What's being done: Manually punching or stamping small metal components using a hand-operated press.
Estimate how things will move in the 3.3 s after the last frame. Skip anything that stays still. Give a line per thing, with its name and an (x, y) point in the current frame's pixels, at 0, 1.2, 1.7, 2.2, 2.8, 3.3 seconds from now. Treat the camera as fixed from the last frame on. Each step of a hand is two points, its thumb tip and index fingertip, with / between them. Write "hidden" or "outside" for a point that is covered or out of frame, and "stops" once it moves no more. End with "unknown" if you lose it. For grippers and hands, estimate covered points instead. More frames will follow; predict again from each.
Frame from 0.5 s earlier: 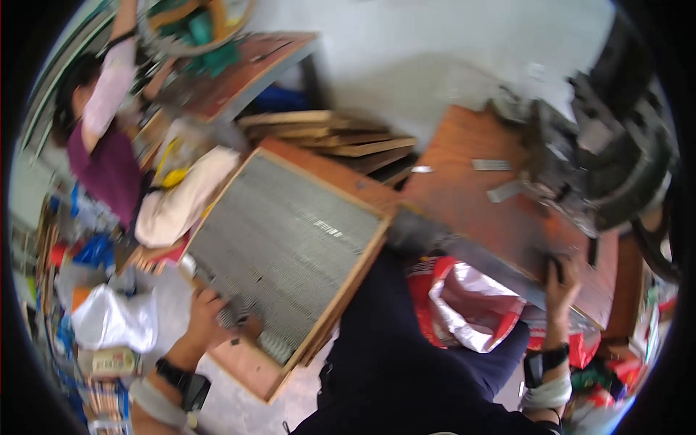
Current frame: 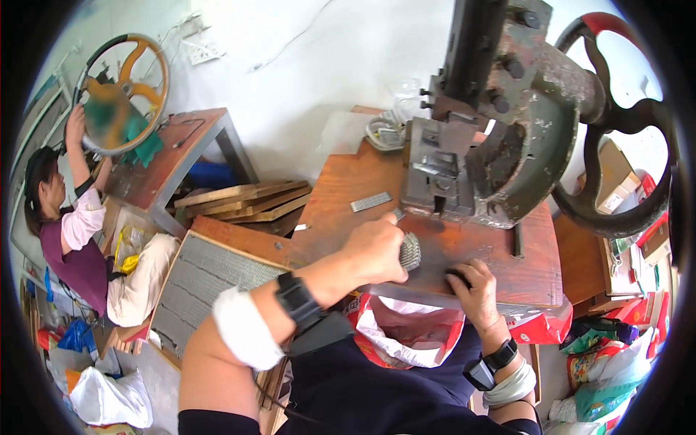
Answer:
stack of small metal strips: (409, 251) (438, 163) (435, 169) (444, 169) (447, 165) (442, 162)
left hand: (396, 274)/(386, 252) (444, 169)/(425, 160) (419, 152)/(426, 143) (423, 160)/(432, 147) stops
right hand: (454, 279)/(457, 266) (444, 272)/(446, 253) (452, 219)/(475, 182) (435, 188)/(462, 144) (452, 180)/(461, 158) (456, 168)/(459, 150)

